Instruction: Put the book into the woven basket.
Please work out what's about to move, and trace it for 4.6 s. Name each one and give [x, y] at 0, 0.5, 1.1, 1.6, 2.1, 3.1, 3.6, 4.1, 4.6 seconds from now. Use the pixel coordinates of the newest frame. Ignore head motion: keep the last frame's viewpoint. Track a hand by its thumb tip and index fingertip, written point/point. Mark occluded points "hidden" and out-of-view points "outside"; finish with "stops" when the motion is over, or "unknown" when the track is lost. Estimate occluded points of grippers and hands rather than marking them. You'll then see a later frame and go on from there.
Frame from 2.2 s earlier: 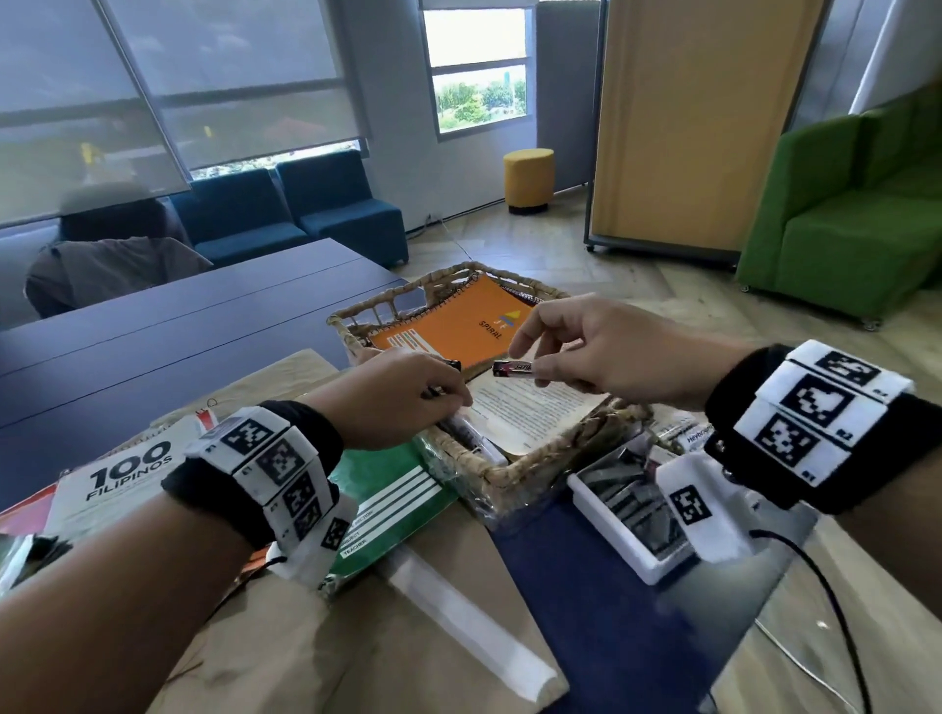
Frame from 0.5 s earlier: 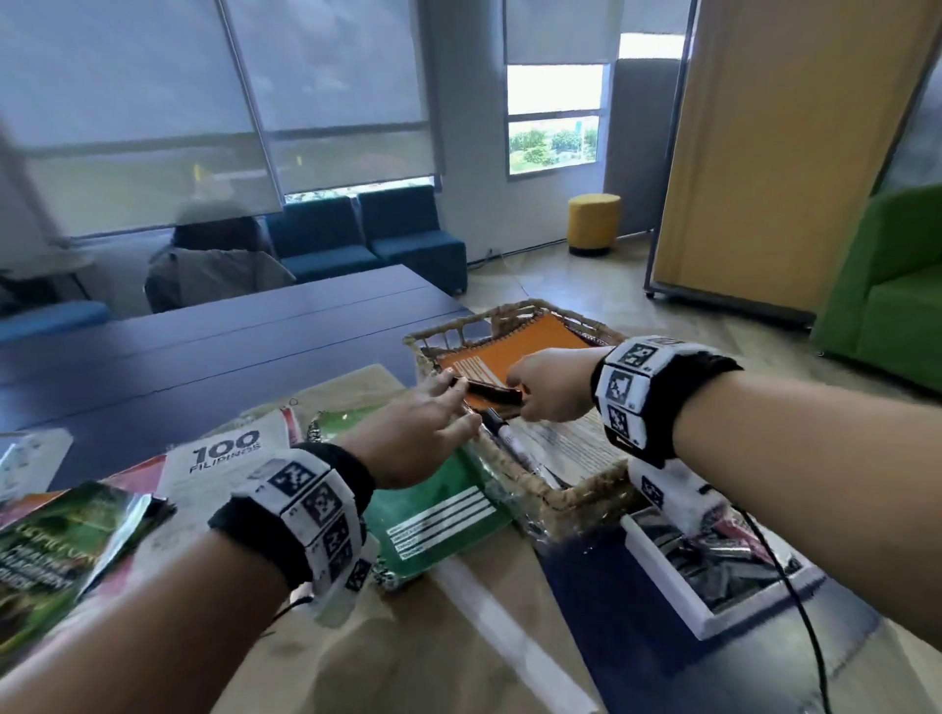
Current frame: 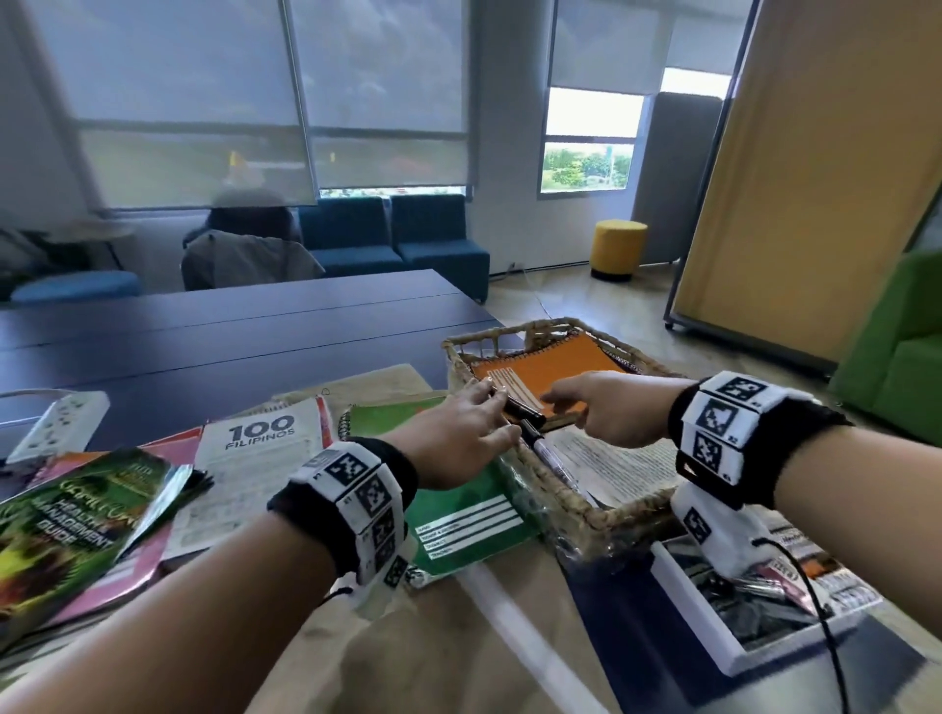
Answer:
dark green spiral notebook: [456, 515] [456, 515] [456, 515] [470, 512] [470, 504] [396, 530] [390, 533] [369, 540] [372, 461]
gamefowl health guide booklet: [74, 542] [74, 542] [74, 542] [74, 542] [74, 542] [115, 524] [77, 567] [55, 521] [200, 324]
left hand: [519, 427]/[504, 382] [435, 409]/[448, 394] [280, 469]/[262, 434] [294, 477]/[273, 431] [290, 483]/[273, 430] [185, 457]/[165, 410] [134, 495]/[72, 439] [63, 433]/[51, 436] [154, 258]/[174, 258]
right hand: [590, 412]/[541, 399] [465, 385]/[449, 361] [353, 475]/[363, 463] [365, 496]/[355, 451] [397, 452]/[389, 448] [289, 459]/[298, 451] [286, 460]/[296, 441] [291, 458]/[302, 444] [366, 327]/[369, 347]

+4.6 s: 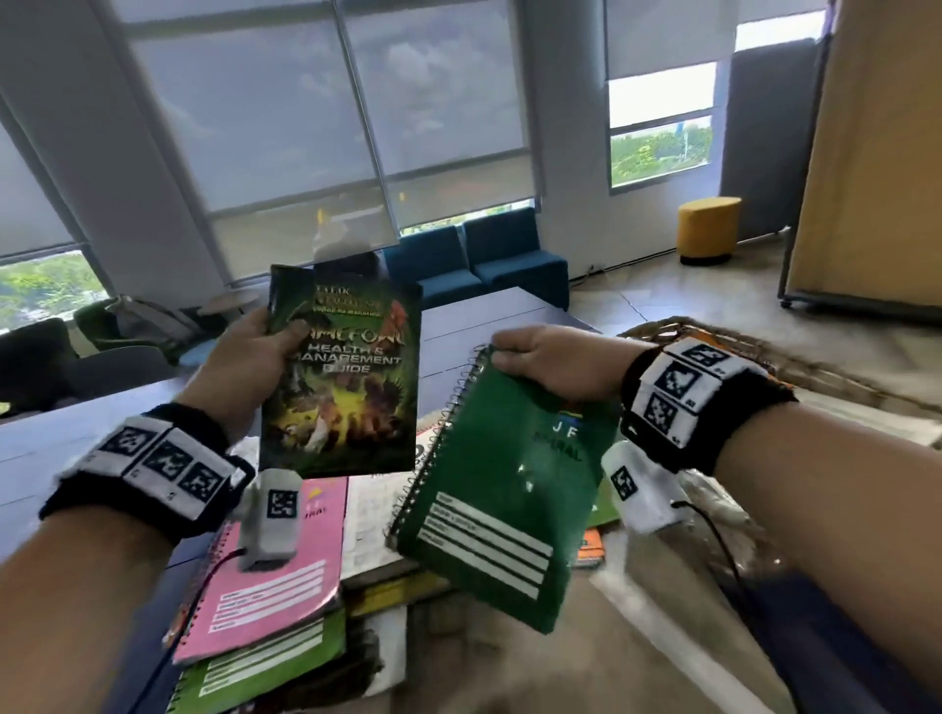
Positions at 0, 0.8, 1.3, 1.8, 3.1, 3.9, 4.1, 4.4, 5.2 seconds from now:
dark green spiral notebook: [508, 483] [840, 410] [775, 453] stops
gamefowl health guide booklet: [343, 372] [621, 281] [680, 290] [755, 296] [715, 361] [647, 363] [653, 363] [661, 362] [661, 365]
left hand: [308, 323]/[321, 320] [527, 265]/[536, 253] [576, 263]/[585, 257] [641, 251]/[658, 244] [665, 408]/[661, 379] [668, 416]/[658, 403] [672, 415]/[658, 404] [670, 413]/[659, 400] [658, 416]/[660, 408]
right hand: [487, 358]/[490, 376] [818, 313]/[816, 315] [835, 339]/[798, 325] [756, 247]/[765, 245] [781, 371]/[780, 361] [721, 418]/[702, 408] [748, 428]/[719, 404] [742, 425]/[728, 403] [714, 399]/[724, 388]

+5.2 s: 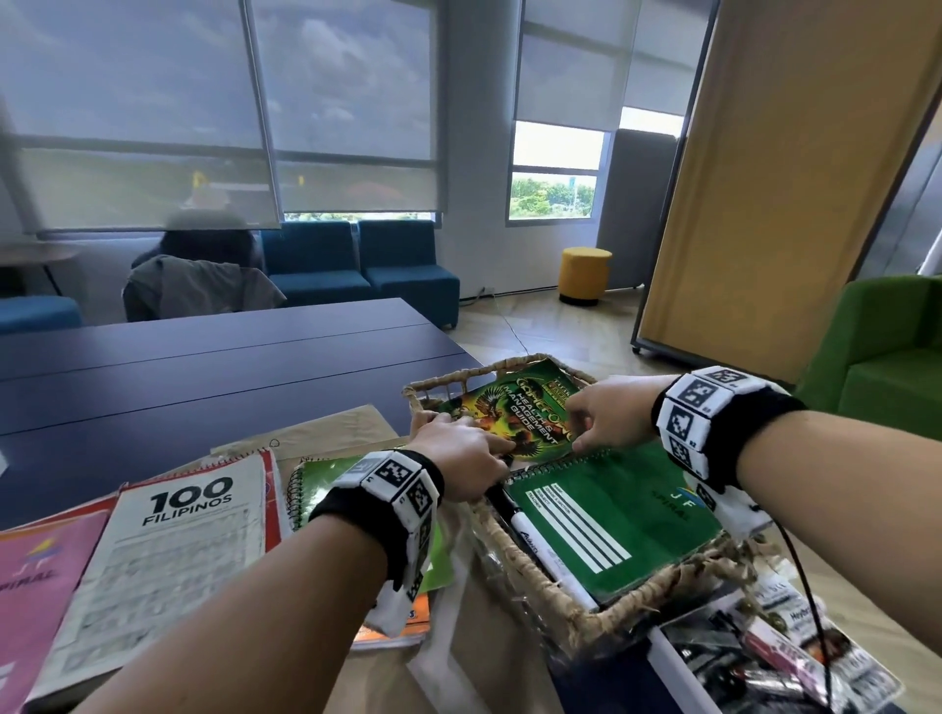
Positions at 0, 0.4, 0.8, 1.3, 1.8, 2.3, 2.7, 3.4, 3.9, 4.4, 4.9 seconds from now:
gamefowl health guide booklet: [518, 412] [536, 428] stops
light green spiral notebook: [353, 512] [353, 512] [353, 512] [353, 512] [364, 529] [379, 515] [419, 467] [465, 492] [457, 490] [453, 478] [442, 446]
orange STENO pad: [395, 618] [395, 618] [395, 618] [395, 618] [395, 618] [395, 618] [395, 618] [354, 546] [354, 540] [345, 512] [327, 404]
left hand: [514, 461]/[518, 450] [493, 459]/[498, 449] [320, 468]/[334, 445] [266, 536]/[261, 507] [256, 536]/[255, 519] [262, 541]/[263, 506] [281, 497]/[269, 485] [328, 513]/[317, 463] [307, 460]/[312, 459] [310, 418]/[313, 427] [263, 317]/[276, 329]
right hand: [569, 447]/[579, 435] [518, 415]/[526, 409] [350, 462]/[366, 453] [332, 523]/[349, 466] [323, 550]/[367, 445] [389, 426]/[373, 425] [450, 380]/[448, 373] [499, 402]/[500, 395] [495, 402]/[491, 389] [502, 395]/[497, 386] [509, 374]/[505, 370]

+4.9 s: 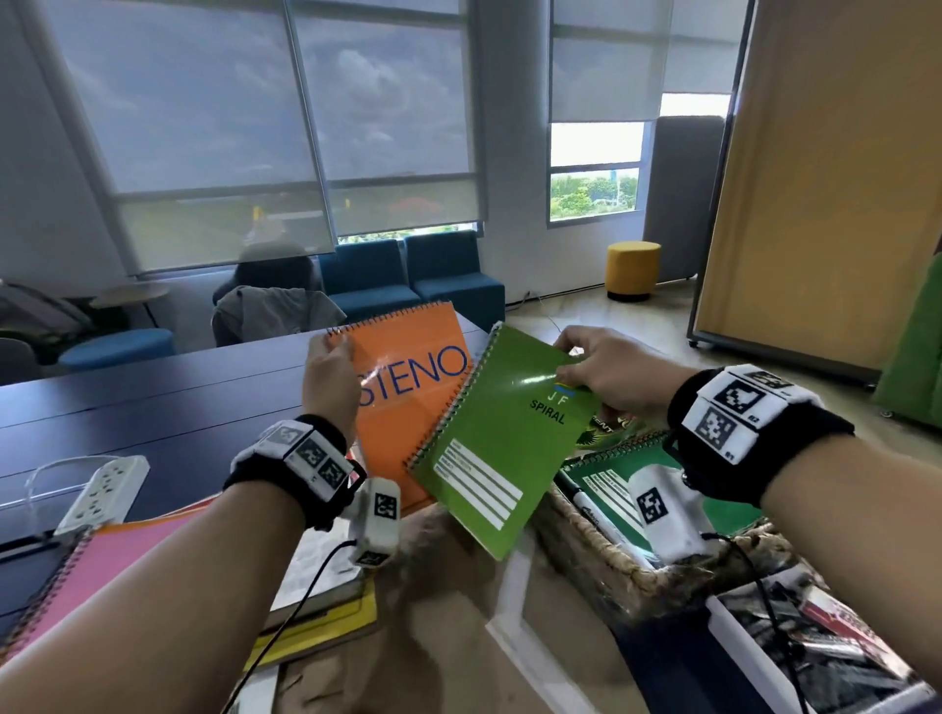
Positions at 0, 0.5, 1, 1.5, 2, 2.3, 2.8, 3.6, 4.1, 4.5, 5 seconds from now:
light green spiral notebook: [503, 436] [590, 332] [583, 403] [576, 403] stops
orange STENO pad: [408, 400] [383, 325] [463, 327] [532, 314] [595, 288] [662, 359] [725, 471] [746, 481] [740, 487] [751, 485] [741, 488]
left hand: [345, 333]/[356, 342] [268, 294]/[275, 290] [356, 269]/[366, 276] [436, 219]/[452, 222] [492, 285]/[469, 250] [529, 360]/[530, 333] [581, 453]/[593, 431] [583, 494]/[617, 442] [599, 509]/[612, 444] [603, 498]/[613, 455] [590, 490]/[613, 459]
right hand: [559, 370]/[555, 367] [663, 310]/[645, 296] [619, 392]/[640, 399] [587, 281]/[575, 226] [631, 240]/[647, 231] [707, 307]/[719, 272] [815, 442]/[792, 434] [702, 476]/[682, 433] [610, 505]/[618, 459] [612, 500]/[620, 487] [622, 488]/[608, 457]

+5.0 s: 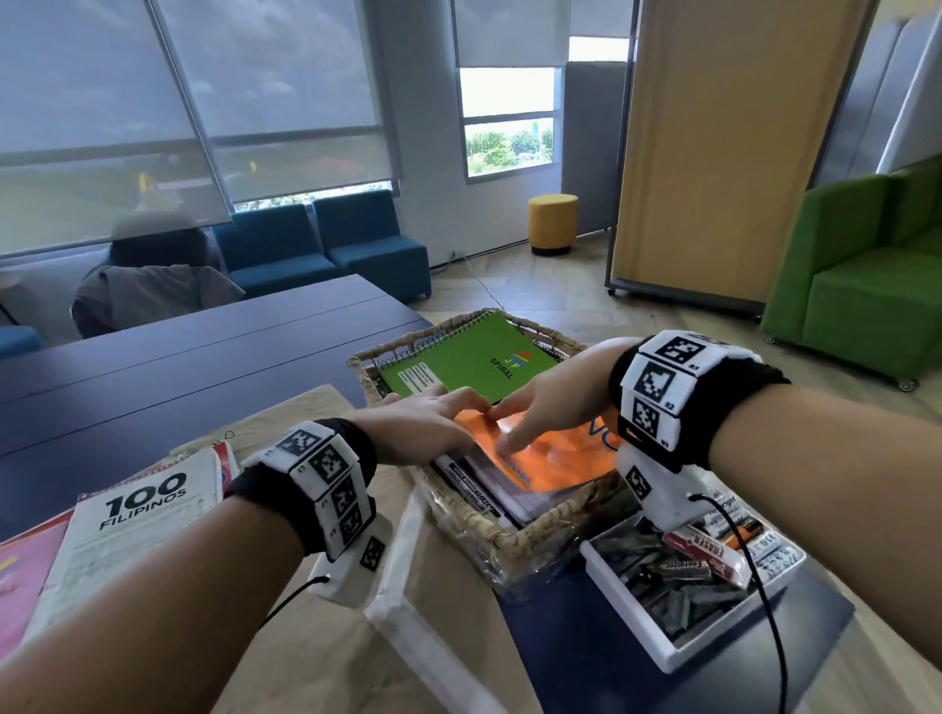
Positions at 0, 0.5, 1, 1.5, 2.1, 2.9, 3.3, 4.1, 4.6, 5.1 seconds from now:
orange STENO pad: [548, 446] [547, 454] [498, 428] stops
white 100 Filipinos book: [121, 545] [121, 545] [121, 545] [121, 545] [121, 545] outside [44, 610] [105, 594] [101, 597] [99, 575]
pink spiral notebook: [26, 577] [26, 577] [26, 577] [26, 577] [26, 577] [26, 577] [26, 577] outside outside outside
left hand: [467, 454]/[496, 418] [467, 447]/[497, 418] [388, 422]/[413, 402] [82, 502]/[101, 481] [49, 567]/[4, 552] [39, 577]/[6, 557] [4, 579]/outside [3, 589]/outside outside outside
right hand: [494, 448]/[490, 416] [502, 484]/[485, 414] [454, 438]/[458, 401] [154, 505]/[170, 471] [98, 601]/[139, 471] [149, 557]/[212, 511] [166, 547]/[247, 510] [190, 538]/[253, 479] [163, 552]/[252, 495] [229, 432]/[253, 446]

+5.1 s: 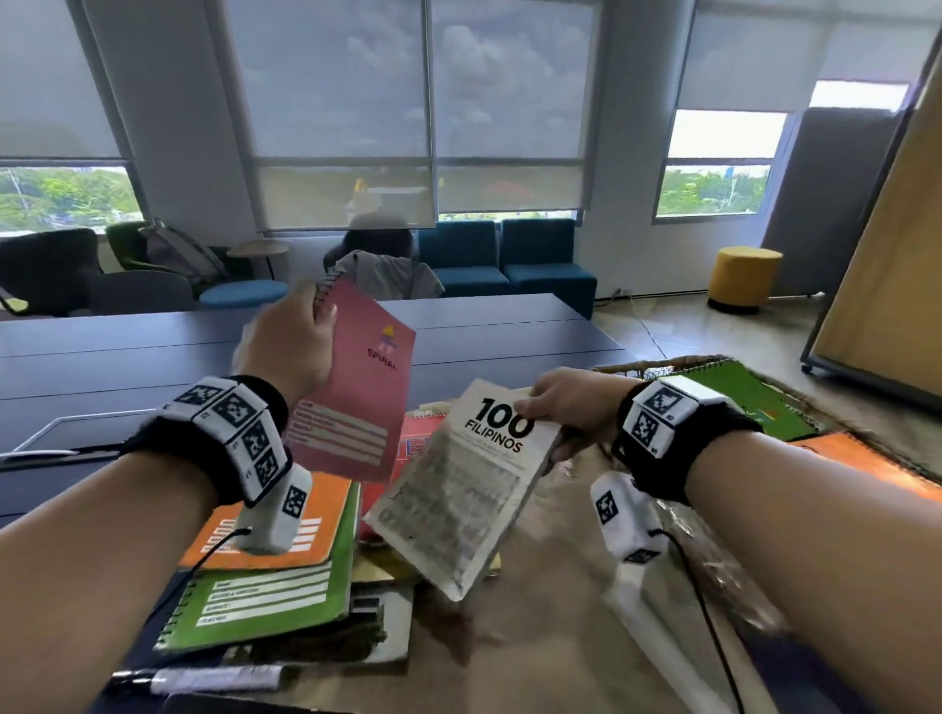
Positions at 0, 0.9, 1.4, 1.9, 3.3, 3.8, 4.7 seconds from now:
white 100 Filipinos book: [468, 483] [736, 362] [714, 404] [756, 405] stops
pink spiral notebook: [350, 383] [556, 319] [601, 342] [649, 339] [839, 505] [826, 515] [803, 507]
left hand: [335, 301]/[322, 309] [484, 259]/[495, 265] [541, 277]/[544, 282] [596, 271]/[597, 277] [704, 439]/[729, 444] [706, 447]/[731, 451] [692, 452]/[705, 454]
right hand: [513, 406]/[526, 423] [812, 322]/[801, 332] [774, 398]/[773, 398] [739, 278]/[723, 246] outside [812, 530]/[758, 463] [786, 468]/[768, 447]

